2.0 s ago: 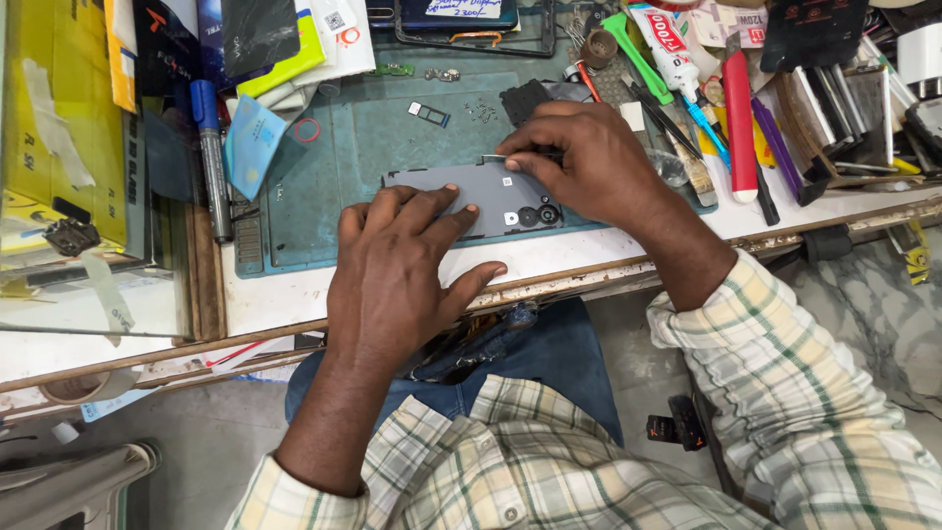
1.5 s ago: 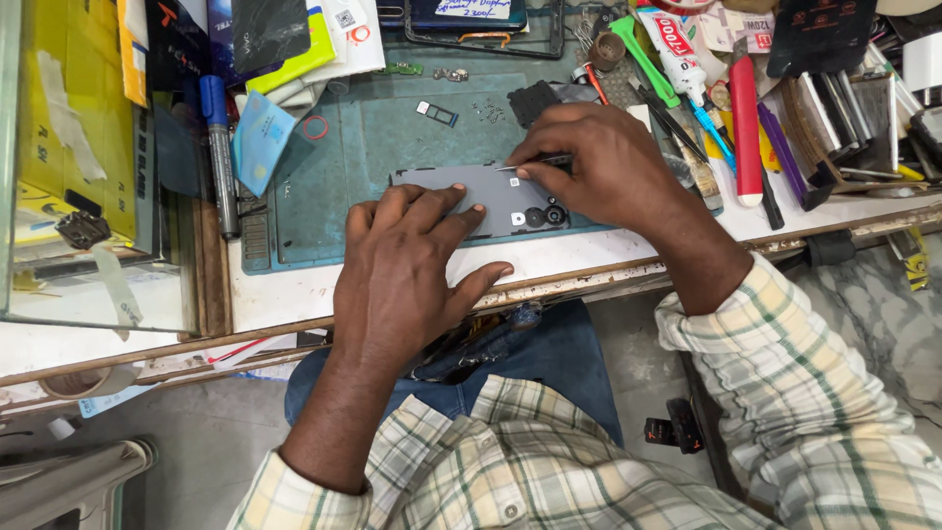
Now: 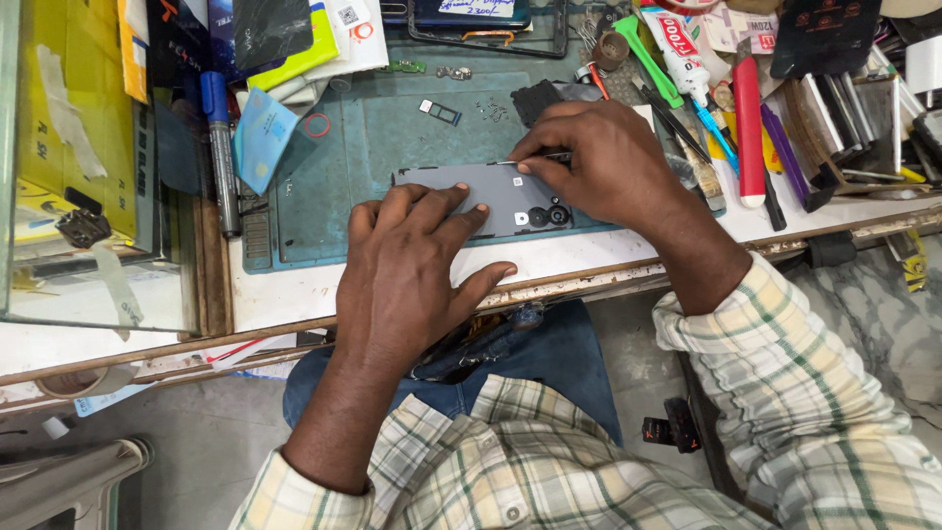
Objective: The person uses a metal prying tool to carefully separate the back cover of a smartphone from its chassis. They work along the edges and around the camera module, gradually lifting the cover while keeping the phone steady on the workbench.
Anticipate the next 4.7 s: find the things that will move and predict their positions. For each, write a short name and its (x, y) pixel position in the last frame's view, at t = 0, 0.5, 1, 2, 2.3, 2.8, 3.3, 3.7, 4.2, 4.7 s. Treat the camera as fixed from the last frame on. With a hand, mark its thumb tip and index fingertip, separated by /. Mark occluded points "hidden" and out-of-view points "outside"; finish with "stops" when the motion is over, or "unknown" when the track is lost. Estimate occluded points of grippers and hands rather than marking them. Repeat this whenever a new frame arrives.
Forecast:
metal tweezers with perforated handle: (548, 158) (540, 156) (541, 153) (539, 158) (539, 155) (542, 157) (523, 198) (547, 156) stops
left hand: (509, 272)/(476, 213) (509, 271)/(476, 213) (507, 271)/(477, 211) (507, 275)/(477, 213) (508, 272)/(477, 212) (505, 275)/(475, 215) (448, 229)/(446, 225) (499, 260)/(456, 209) stops
right hand: (525, 167)/(523, 158) (517, 166)/(514, 158) (513, 165)/(510, 155) (515, 166)/(512, 157) (508, 165)/(508, 157) (513, 171)/(517, 157) (494, 217)/(491, 201) (529, 168)/(519, 154) stops

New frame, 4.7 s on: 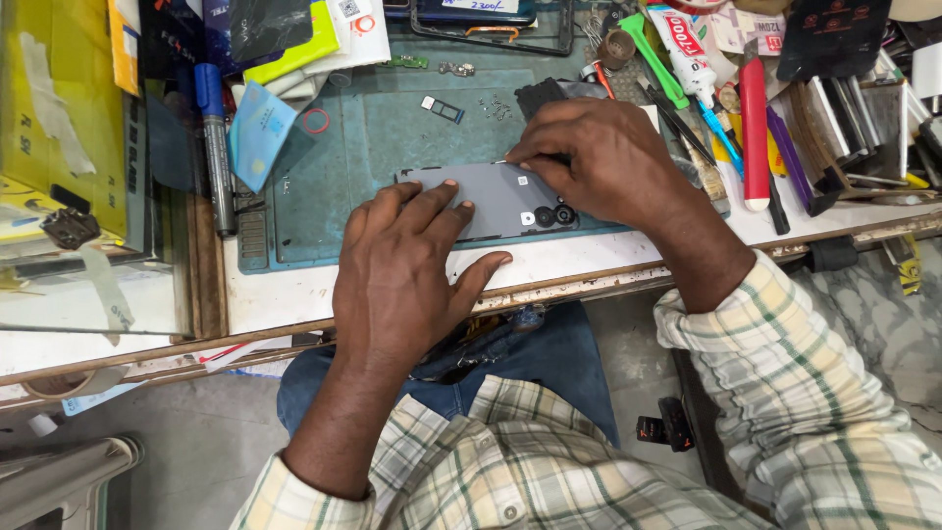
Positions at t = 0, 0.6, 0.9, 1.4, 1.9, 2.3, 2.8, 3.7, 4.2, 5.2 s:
metal tweezers with perforated handle: (548, 158) (545, 158) (547, 158) (547, 162) (540, 159) (540, 156) (498, 146) (662, 194) (674, 164) (614, 245)
left hand: (501, 260)/(462, 210) (499, 261)/(461, 211) (497, 263)/(461, 212) (497, 263)/(460, 213) (497, 262)/(460, 212) (495, 260)/(455, 214) (492, 260)/(454, 214) (494, 259)/(453, 200) (513, 288)/(474, 193) (541, 299)/(532, 183)
right hand: (526, 169)/(519, 157) (520, 167)/(511, 156) (522, 169)/(516, 156) (524, 176)/(518, 159) (514, 170)/(510, 160) (512, 172)/(512, 152) (497, 154)/(495, 135) (651, 156)/(645, 127) (612, 179)/(611, 163) (588, 216)/(599, 213)

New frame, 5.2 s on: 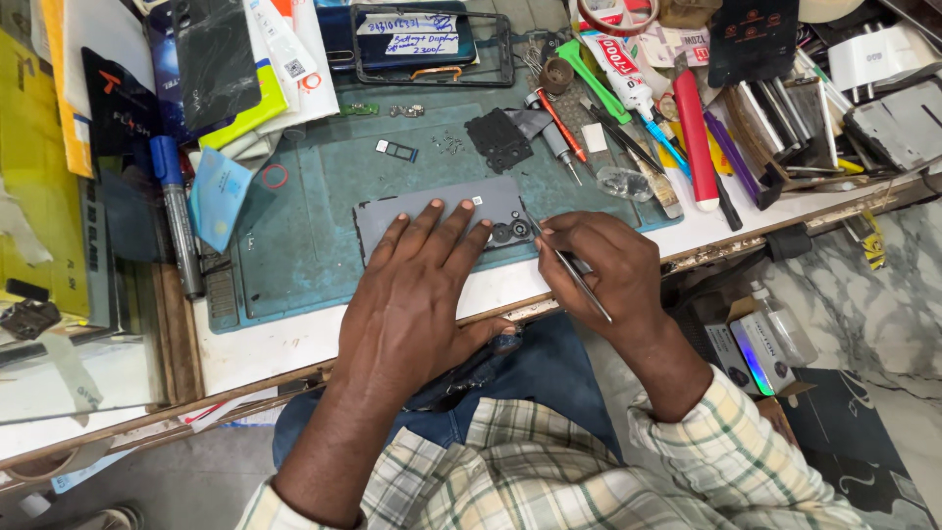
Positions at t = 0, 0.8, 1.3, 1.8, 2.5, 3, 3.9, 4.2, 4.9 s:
metal tweezers with perforated handle: (570, 269) (572, 267) (586, 267) (574, 266) (574, 265) (605, 184) (573, 131) stops
right hand: (541, 244)/(551, 240) (539, 243)/(552, 237) (544, 238)/(558, 231) (541, 241)/(553, 238) (539, 240)/(553, 234) (560, 193)/(563, 173) (542, 161)/(553, 138) stops

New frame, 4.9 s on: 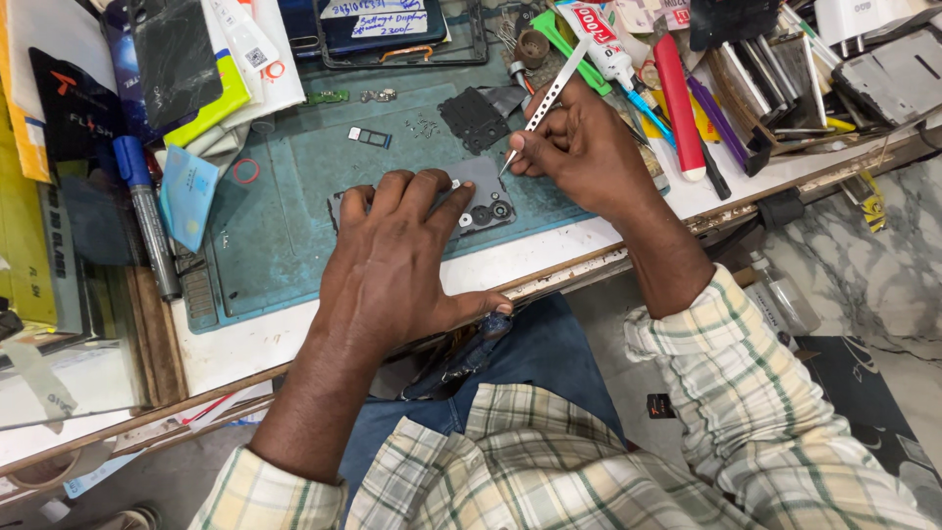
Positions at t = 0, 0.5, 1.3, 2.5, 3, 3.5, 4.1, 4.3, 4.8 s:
right hand: (516, 139)/(529, 112) (516, 136)/(528, 109) (516, 139)/(528, 109) (515, 143)/(524, 118) (516, 143)/(528, 115) (516, 146)/(526, 121) (516, 147)/(525, 120) (515, 148)/(526, 126) (514, 154)/(524, 132)

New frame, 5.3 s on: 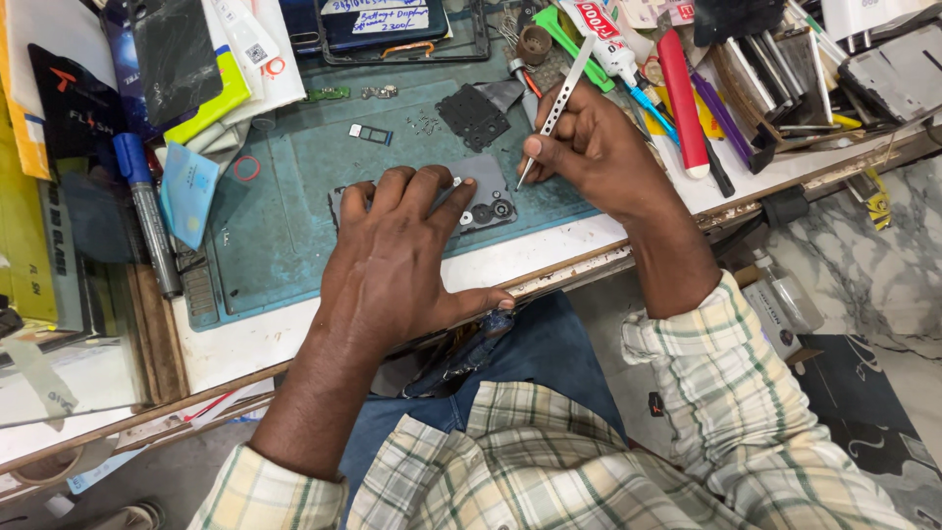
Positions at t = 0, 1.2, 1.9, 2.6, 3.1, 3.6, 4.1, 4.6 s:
metal tweezers with perforated handle: (556, 110) (546, 109) (548, 107) (548, 108) (561, 108) (549, 182) (582, 113) (585, 98)
left hand: (509, 312)/(463, 188) (506, 311)/(460, 184) (507, 311)/(461, 186) (507, 311)/(461, 186) (507, 314)/(458, 190) (477, 241)/(458, 230) (429, 210)/(420, 215) (445, 229)/(415, 159)
right hand: (528, 143)/(536, 122) (515, 147)/(527, 126) (518, 146)/(529, 120) (520, 148)/(529, 126) (534, 134)/(545, 116) (509, 216)/(532, 187) (568, 111)/(567, 108) (570, 91)/(549, 105)

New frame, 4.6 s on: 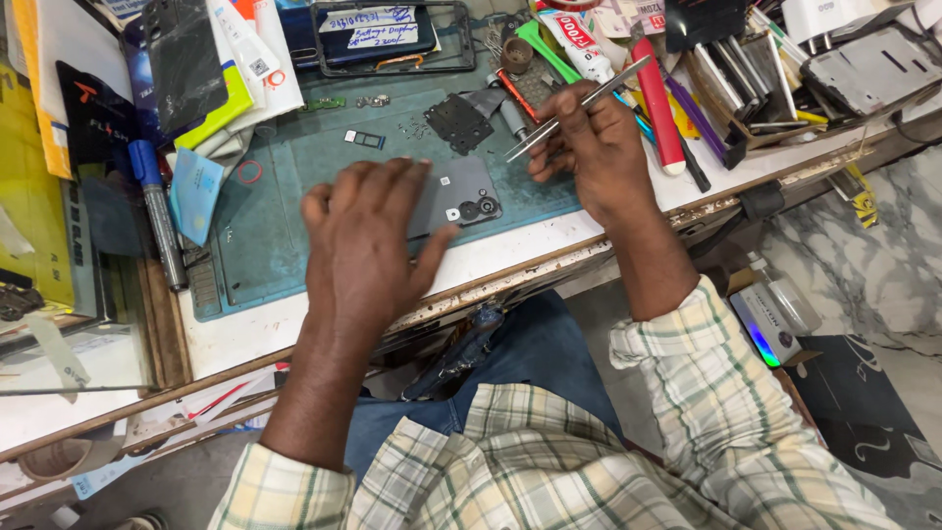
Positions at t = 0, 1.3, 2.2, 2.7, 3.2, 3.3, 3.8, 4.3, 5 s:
metal tweezers with perforated handle: (578, 107) (543, 126) (544, 125) (538, 129) (544, 124) (542, 124) (536, 129) (554, 129) (538, 127)
left hand: (448, 231)/(419, 166) (482, 250)/(462, 194) stops
right hand: (564, 101)/(545, 115) (522, 164)/(526, 131) (518, 166)/(524, 135) (516, 171)/(521, 142) (521, 164)/(525, 136) (518, 165)/(524, 137) (516, 173)/(519, 146) (531, 159)/(533, 136) (513, 171)/(519, 145)

